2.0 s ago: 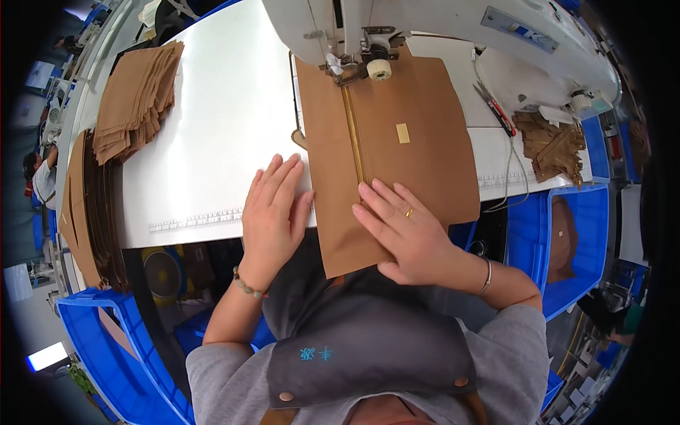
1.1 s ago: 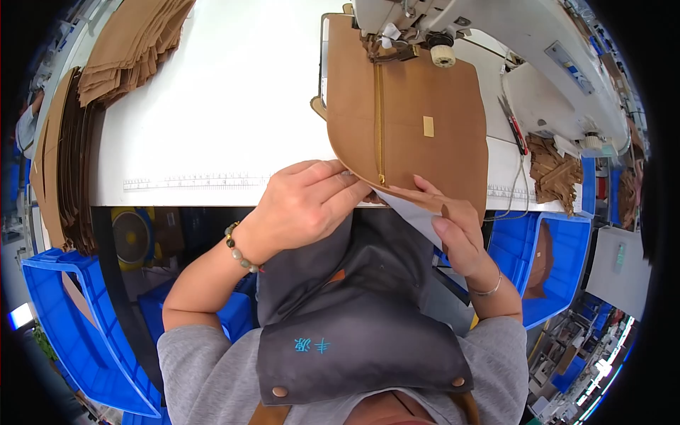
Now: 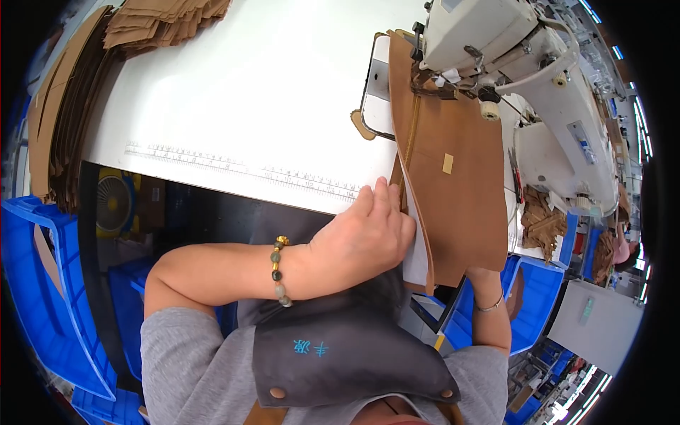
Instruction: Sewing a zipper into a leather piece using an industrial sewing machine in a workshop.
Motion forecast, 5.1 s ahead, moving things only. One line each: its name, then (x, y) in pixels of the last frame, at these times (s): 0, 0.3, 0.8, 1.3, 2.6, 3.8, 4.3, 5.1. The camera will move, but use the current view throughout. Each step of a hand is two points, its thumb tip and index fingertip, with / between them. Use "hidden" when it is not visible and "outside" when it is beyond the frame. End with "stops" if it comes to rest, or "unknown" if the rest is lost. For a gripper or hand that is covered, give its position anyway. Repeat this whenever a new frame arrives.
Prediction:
large brown leather panel with zipper: (446, 170) (449, 167) (444, 167) (420, 178) (417, 170) (425, 147) stops
left hand: (383, 226)/(384, 213) (384, 227)/(383, 212) (375, 232)/(380, 212) (353, 259)/(378, 228) (367, 218)/(395, 149) (385, 160)/(403, 100) (378, 171)/(390, 125) (376, 186)/(396, 141)
right hand: (447, 224)/(456, 199) (458, 185)/(463, 161) (498, 160)/(504, 141) (390, 239)/(383, 203) (389, 221)/(407, 163) (395, 161)/(414, 114) (401, 172)/(413, 139) (401, 192)/(407, 154)

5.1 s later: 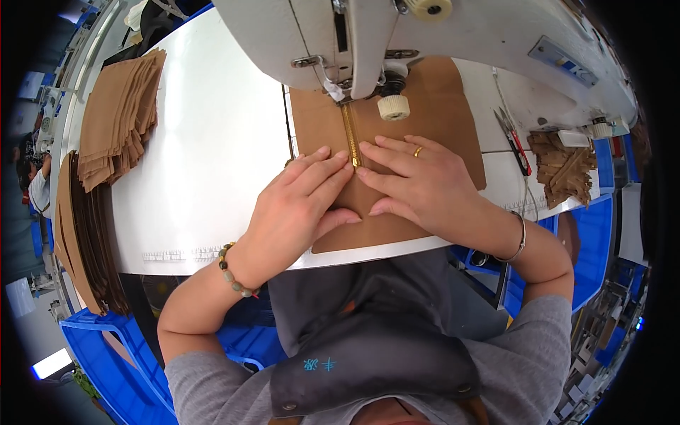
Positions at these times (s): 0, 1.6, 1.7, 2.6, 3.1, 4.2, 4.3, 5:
large brown leather panel with zipper: (385, 149) (378, 126) (379, 126) (376, 117) (378, 116) (407, 149) stops
left hand: (349, 218)/(348, 166) (349, 180)/(341, 130) (349, 180)/(341, 130) (351, 160)/(340, 112) (348, 157)/(337, 113) (345, 179)/(333, 123) (345, 182)/(332, 122) (346, 187)/(334, 123)
right hand: (378, 212)/(366, 173) (362, 168)/(360, 134) (362, 168)/(360, 134) (360, 150)/(360, 119) (360, 150)/(358, 118) (375, 192)/(368, 163) (375, 175)/(367, 139) (364, 181)/(357, 123)

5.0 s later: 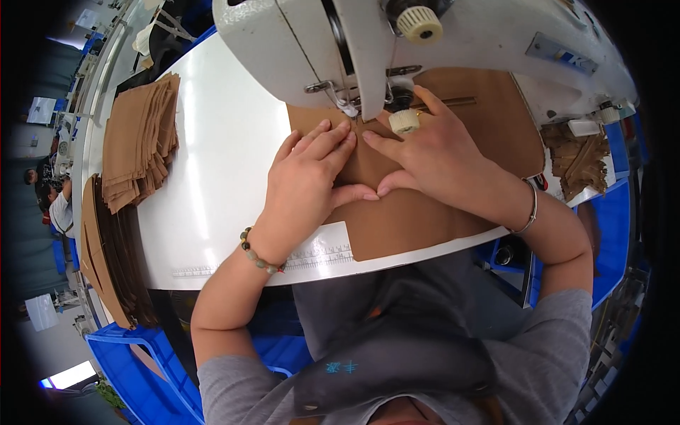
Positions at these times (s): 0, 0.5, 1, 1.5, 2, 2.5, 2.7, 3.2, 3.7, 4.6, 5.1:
large brown leather panel with zipper: (420, 159) (417, 156) (416, 153) (419, 152) (418, 150) (422, 143) (425, 137) (425, 136) (418, 140) (425, 226) (426, 225)
red and black thread snips: (539, 181) (539, 181) (539, 181) (539, 181) (539, 181) (539, 181) (539, 181) (539, 181) (539, 181) (584, 155) (377, 166)
left hand: (367, 197)/(350, 136) (366, 188)/(345, 128) (367, 184)/(343, 128) (368, 185)/(347, 126) (368, 184)/(347, 126) (361, 175)/(346, 125) (350, 166)/(351, 127) (344, 166)/(350, 125) (365, 215)/(354, 149) (358, 291)/(376, 264) (364, 280)/(380, 263)
right hand: (384, 190)/(373, 134) (381, 181)/(369, 127) (381, 173)/(377, 123) (414, 75)/(405, 71) (402, 108)/(430, 105) (363, 239)/(345, 192) (292, 235)/(321, 100) (273, 217)/(282, 141) (482, 184)/(487, 167) (585, 169)/(581, 154) (404, 169)/(397, 159)

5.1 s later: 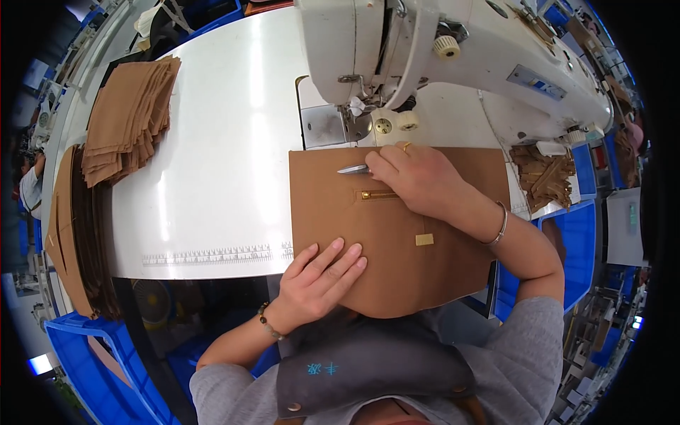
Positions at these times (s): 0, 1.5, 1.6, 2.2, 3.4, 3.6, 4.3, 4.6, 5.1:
large brown leather panel with zipper: (402, 228) (546, 180) (586, 210) (557, 256) hidden hidden hidden hidden hidden
red and black thread snips: (363, 168) hidden (501, 168) stops
brown zipper with gold teeth: hidden hidden hidden hidden (392, 181) (370, 174) (390, 218) (389, 215) (368, 224)
left hand: (342, 277)/(359, 260) (268, 255)/(255, 240) (268, 250)/(256, 233) (267, 249)/(265, 225) (319, 119)/(326, 102) (314, 133)/(328, 123) (338, 130)/(323, 127) (307, 130)/(314, 110) (306, 118)/(312, 104)
right hand: (386, 174)/(381, 164) (586, 237)/(586, 232) (603, 262)/(601, 255) (565, 191)/(565, 179) (399, 142)/(387, 127) (382, 140)/(364, 118) (372, 188)/(371, 180) (368, 191)/(367, 182) (368, 200)/(362, 195)

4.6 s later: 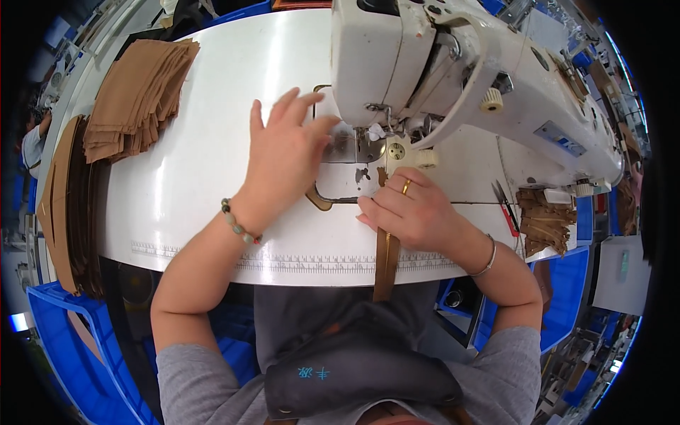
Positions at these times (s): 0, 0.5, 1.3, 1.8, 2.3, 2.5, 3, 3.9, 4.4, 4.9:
brown zipper with gold teeth: (388, 242) (366, 249) (359, 249) (359, 249) (378, 244) (386, 249) (398, 247) (389, 224) (385, 224) (383, 227)
small brown fabric piece: hidden hidden (139, 81) (135, 69) (298, 216) (303, 217) (355, 241) (377, 231) stops
left hand: (318, 141)/(329, 121) (319, 128)/(328, 114) (123, 92)/(122, 96) (121, 84)/(122, 84) (276, 241)/(293, 229) (272, 219)/(262, 201) (306, 249)/(304, 244) (338, 220)/(347, 191) (338, 203)/(353, 161) (344, 201)/(356, 161)
right hand: (371, 215)/(372, 207) (369, 225)/(365, 219) (373, 223)/(363, 220) (372, 221)/(364, 219) (374, 212)/(358, 196) (380, 227)/(363, 211) (396, 212)/(383, 189) (389, 189)/(385, 181) (382, 188)/(371, 168) (385, 187)/(369, 169)

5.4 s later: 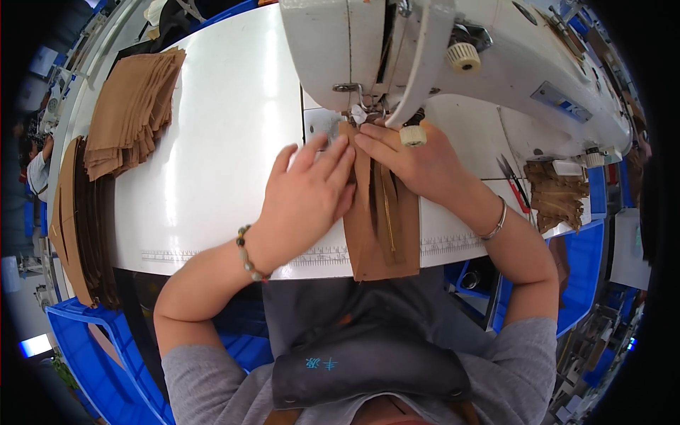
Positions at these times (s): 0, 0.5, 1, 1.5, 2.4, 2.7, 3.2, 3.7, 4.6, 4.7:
brown zipper with gold teeth: (386, 202) (395, 207) (399, 234) (383, 208) (367, 203) (367, 206) (367, 205) (370, 206) (375, 197) (375, 198)
left hand: (342, 192)/(353, 154) (341, 289)/(354, 267) (350, 214)/(352, 183) (358, 211)/(347, 160) (347, 211)/(343, 155) (340, 210)/(348, 153) (347, 210)/(347, 154) (353, 215)/(349, 153) (358, 202)/(355, 146) (358, 202)/(355, 145)
right hand: (383, 154)/(362, 138) (382, 267)/(363, 249) (383, 290)/(372, 271) (393, 199)/(386, 181) (370, 175)/(361, 156) (369, 182)/(361, 161) (371, 193)/(362, 157) (373, 197)/(366, 157) (380, 187)/(370, 148) (379, 185)/(369, 149)

